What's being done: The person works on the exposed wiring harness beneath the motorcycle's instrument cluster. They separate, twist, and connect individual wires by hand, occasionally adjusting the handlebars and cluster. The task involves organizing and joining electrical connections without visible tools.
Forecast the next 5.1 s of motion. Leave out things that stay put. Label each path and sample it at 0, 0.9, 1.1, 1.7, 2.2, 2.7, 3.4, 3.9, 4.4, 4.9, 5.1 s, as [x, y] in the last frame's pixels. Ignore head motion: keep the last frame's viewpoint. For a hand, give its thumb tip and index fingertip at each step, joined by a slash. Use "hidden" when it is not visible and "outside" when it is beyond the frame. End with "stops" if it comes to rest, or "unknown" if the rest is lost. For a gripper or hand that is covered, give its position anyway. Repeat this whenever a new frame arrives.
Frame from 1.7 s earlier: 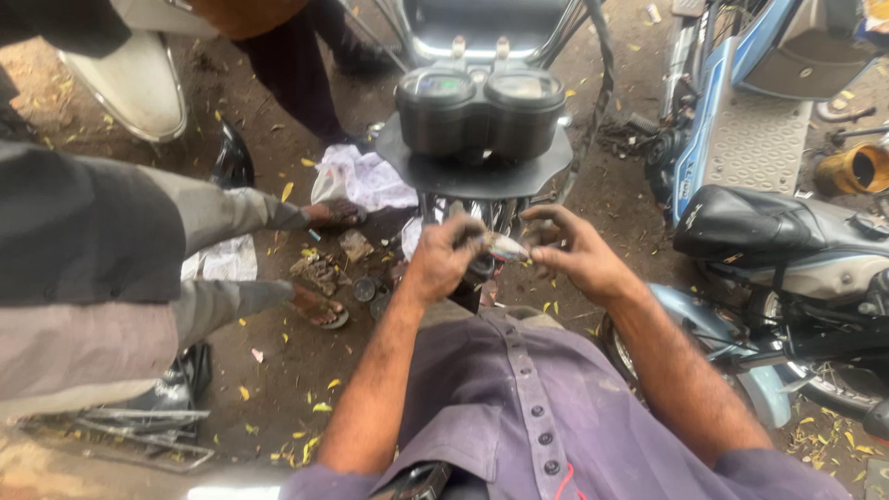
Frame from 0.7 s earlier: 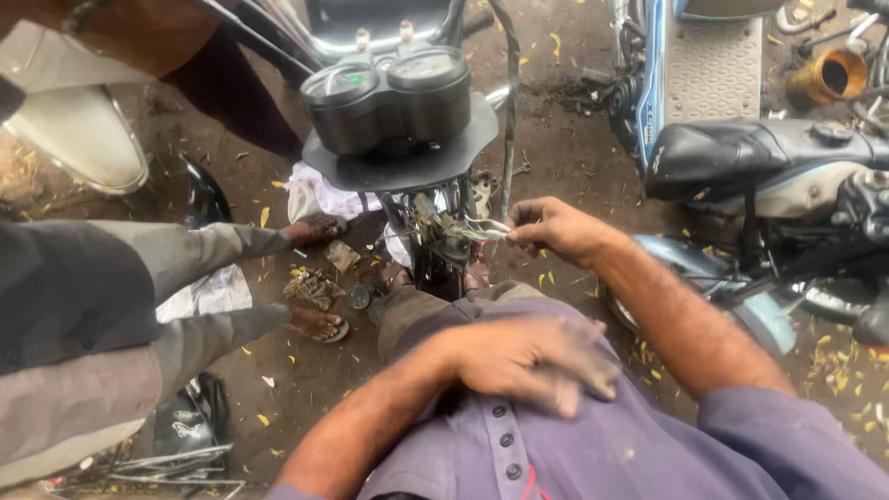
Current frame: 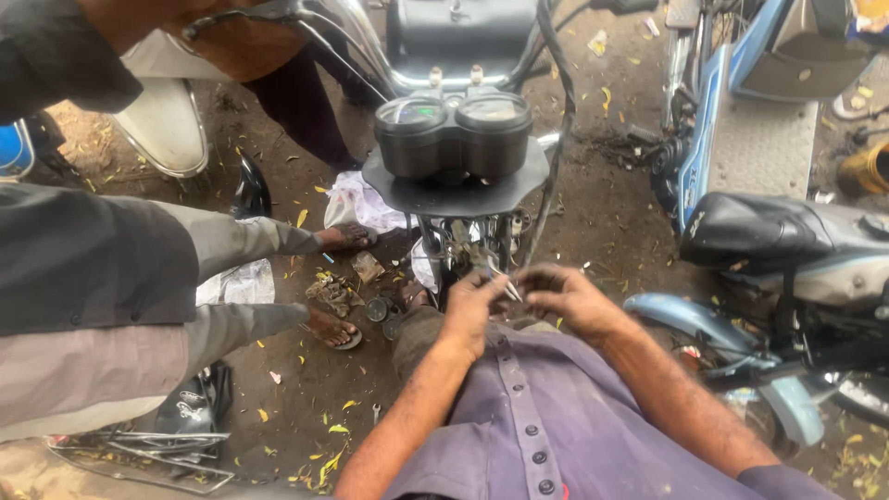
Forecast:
black sleeved cable with white connector: [553, 181] [573, 155] [569, 151] [568, 144] [570, 152] [564, 160] [571, 152] [566, 140] [563, 130] [572, 137] [569, 148]
motorcycle wire bundle with plugs: [465, 257] [476, 254] [482, 258] [489, 252] [479, 268] [477, 262] [481, 265] [480, 269] [471, 262] [489, 257] [492, 256]
left hand: [502, 275]/[504, 276] [498, 272]/[493, 250] [490, 276]/[486, 258] [495, 258]/[499, 245] [493, 295]/[489, 288] [476, 271]/[472, 269] [484, 281]/[479, 249] [485, 292]/[465, 262] [480, 295]/[476, 272] [497, 280]/[509, 267] [500, 275]/[509, 269]
right hand: [529, 298]/[517, 280] [552, 264]/[548, 261] [557, 249]/[550, 245] [557, 264]/[548, 257] [520, 300]/[515, 292] [503, 290]/[510, 289] [505, 249]/[498, 241] [500, 283]/[500, 269] [496, 287]/[503, 275] [523, 283]/[522, 272] [521, 277]/[525, 269]

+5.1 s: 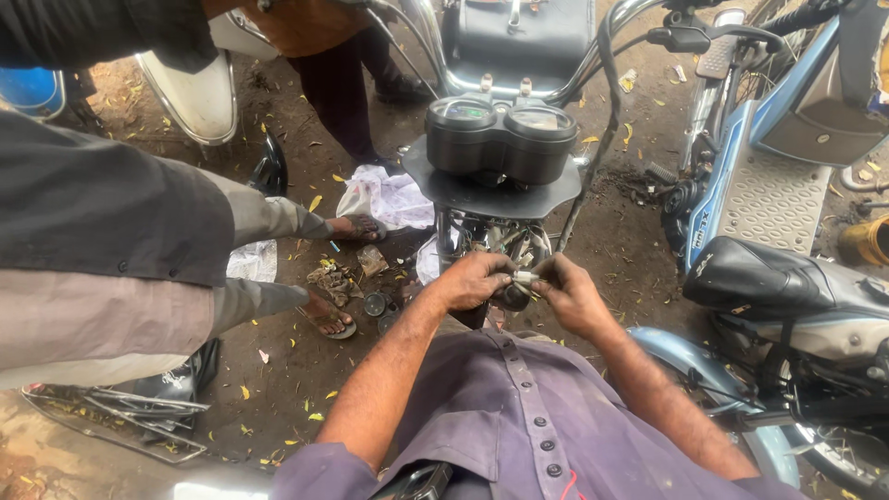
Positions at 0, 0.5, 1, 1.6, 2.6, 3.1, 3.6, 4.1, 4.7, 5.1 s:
black sleeved cable with white connector: [597, 164] [597, 163] [592, 166] [594, 173] [588, 168] [584, 175] [576, 173] [569, 172] [579, 178] [566, 188]
motorcycle wire bundle with plugs: [506, 258] [506, 263] [496, 259] [502, 258] [494, 258] [497, 254] [487, 259] [483, 260] stops
left hand: [511, 278]/[520, 273] [512, 281]/[515, 280] [497, 283]/[502, 276] [500, 282]/[496, 265] [510, 283]/[510, 272] [503, 283]/[507, 267] [501, 273]/[493, 286] [477, 266]/[490, 270] [474, 265]/[481, 284] [491, 274]/[500, 278]
right hand: [532, 283]/[537, 275] [531, 283]/[535, 277] [569, 277]/[559, 265] [543, 286]/[538, 271] [524, 289]/[526, 283] [509, 303]/[509, 298] [506, 304]/[503, 299] [496, 322]/[486, 310] [515, 295]/[521, 283] [495, 320]/[503, 294]

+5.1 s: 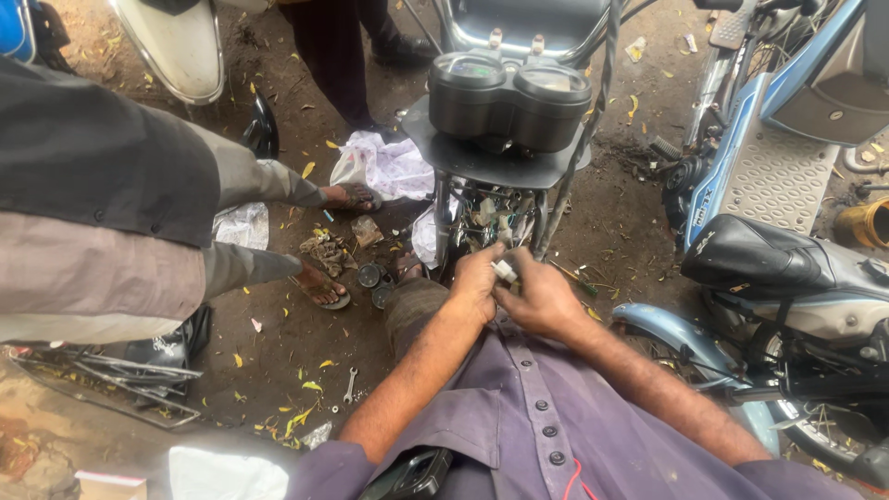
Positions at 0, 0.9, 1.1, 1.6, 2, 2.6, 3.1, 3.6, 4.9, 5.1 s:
black sleeved cable with white connector: [579, 150] [628, 159] [616, 156] [599, 161] [587, 146] [596, 162] [595, 177] outside [587, 74] [546, 128]
motorcycle wire bundle with plugs: [492, 233] [492, 226] [489, 228] [484, 229] [484, 229] [474, 222] [489, 228] stops
chrome handlebars with twin-dial instrument cluster: [510, 94] [510, 94] [510, 94] [510, 94] [510, 94] [510, 94] [510, 94] [475, 104] [452, 84] [452, 84]
left hand: [497, 242]/[506, 246] [487, 239]/[483, 239] [515, 247]/[510, 253] [535, 240]/[538, 249] [517, 230]/[538, 244] [467, 228]/[473, 240] [606, 213]/[613, 209] outside [595, 134]/[569, 134] [596, 127]/[593, 123]
right hand: [501, 288]/[510, 262] [639, 274]/[632, 251] [604, 294]/[597, 271] [557, 273]/[553, 269] [534, 280]/[526, 285] [674, 275]/[641, 270] [565, 371]/[549, 318] [606, 39]/[593, 36] [598, 219]/[578, 239] [538, 243]/[532, 259]

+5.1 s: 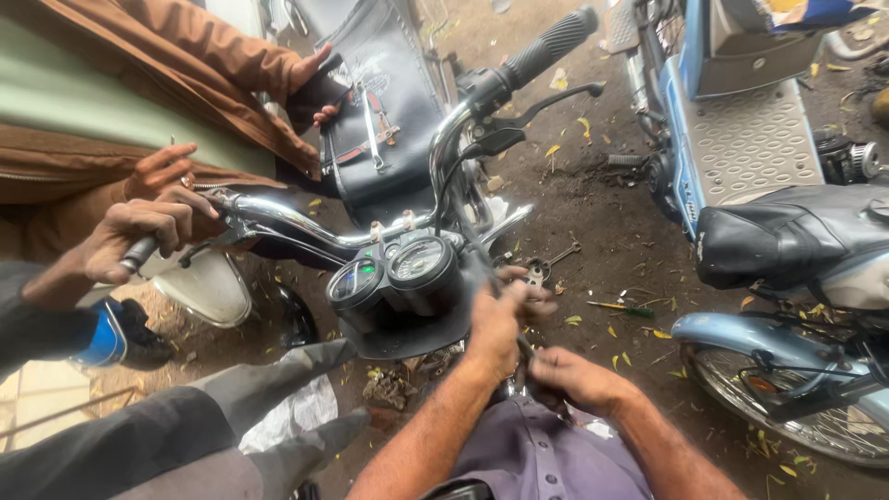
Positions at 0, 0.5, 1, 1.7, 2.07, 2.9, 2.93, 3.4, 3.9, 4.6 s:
black sleeved cable with white connector: [490, 278] [560, 204] [554, 203] [496, 219] [581, 215] [558, 215] [558, 214] [596, 226] [601, 234] [605, 226]
chrome handlebars with twin-dial instrument cluster: [394, 278] [394, 278] [394, 278] [394, 278] [394, 278] [405, 287] [406, 287] [426, 290] [432, 285] [432, 285]
left hand: [523, 280]/[522, 271] [544, 340]/[526, 313] [442, 335]/[439, 324] [418, 314]/[434, 294] [426, 302]/[445, 284] [447, 284]/[460, 265] [448, 284]/[460, 264] [449, 285]/[458, 260] [449, 292]/[457, 270] [475, 313]/[479, 299]
right hand: [534, 372]/[536, 384] [650, 296]/[642, 303] [494, 254]/[497, 242] [471, 276]/[476, 268] [493, 272]/[495, 265] [480, 280]/[469, 273] [481, 281]/[469, 273] [499, 287]/[481, 274] [500, 289]/[486, 276] [502, 294]/[496, 281]

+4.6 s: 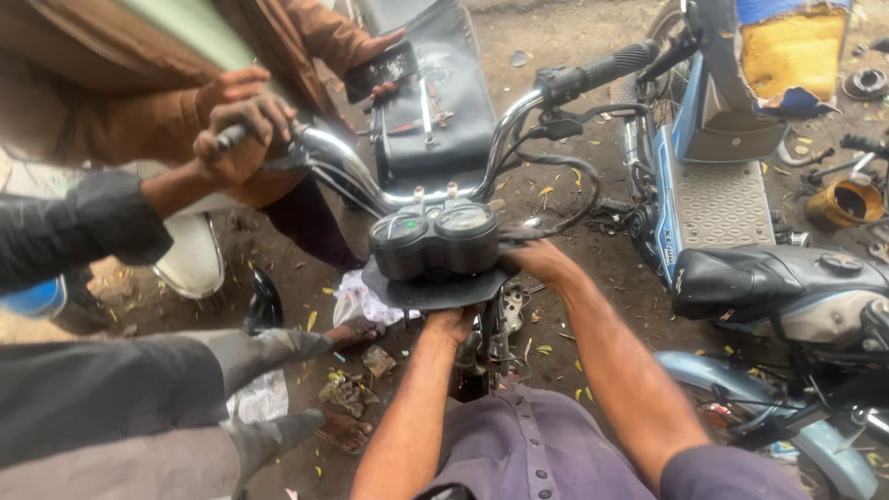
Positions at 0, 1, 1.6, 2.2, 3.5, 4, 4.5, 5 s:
black sleeved cable with white connector: [594, 197] [558, 191] [555, 195] [533, 197] [485, 322] [503, 324] [483, 334] [481, 334]
motorcycle wire bundle with plugs: [478, 329] [478, 329] [478, 329] [476, 338] [459, 345] [466, 331] [451, 335] [451, 335]
left hand: [467, 272]/[470, 263] [461, 300]/[462, 296] [475, 300]/[474, 296] [458, 350]/[464, 332] [525, 423]/[536, 399] [455, 341]/[455, 333] [494, 405]/[492, 365] [502, 388]/[501, 378]
right hand: [497, 249]/[492, 239] [495, 236]/[490, 217] [514, 219]/[510, 214] [528, 206]/[527, 201] [494, 359]/[489, 356] [529, 365]/[516, 326] [548, 404]/[499, 357] [514, 385]/[496, 360]

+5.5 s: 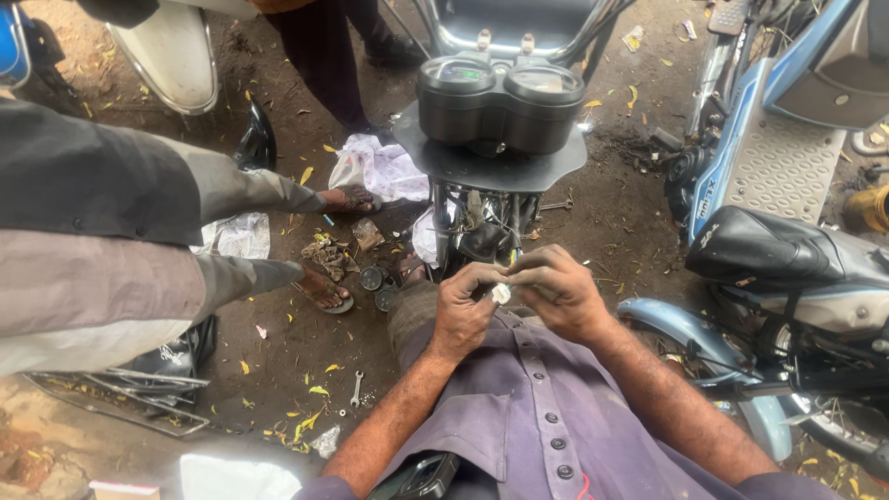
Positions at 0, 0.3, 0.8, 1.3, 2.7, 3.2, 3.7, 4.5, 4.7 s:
black sleeved cable with white connector: [515, 229] [506, 231] [529, 213] [529, 209] [548, 220] [547, 214] [543, 212] stops
motorcycle wire bundle with plugs: [483, 219] [483, 219] [461, 224] [479, 220] [495, 230] [485, 233] [486, 232] [477, 229] [479, 227]
left hand: [508, 288]/[508, 281] [500, 288]/[499, 280] [463, 238]/[449, 223] [473, 230]/[469, 224] [499, 268]/[508, 244] [495, 248]/[501, 243] [491, 248]/[499, 238] [493, 255]/[485, 249] [498, 255]/[491, 251]
right hand: [512, 289]/[510, 276] [520, 282]/[510, 267] [520, 252]/[514, 227] [515, 246]/[518, 222] [517, 264]/[517, 252] [544, 247]/[553, 235] [524, 250]/[522, 240] [502, 260]/[495, 243] [508, 256]/[501, 239]

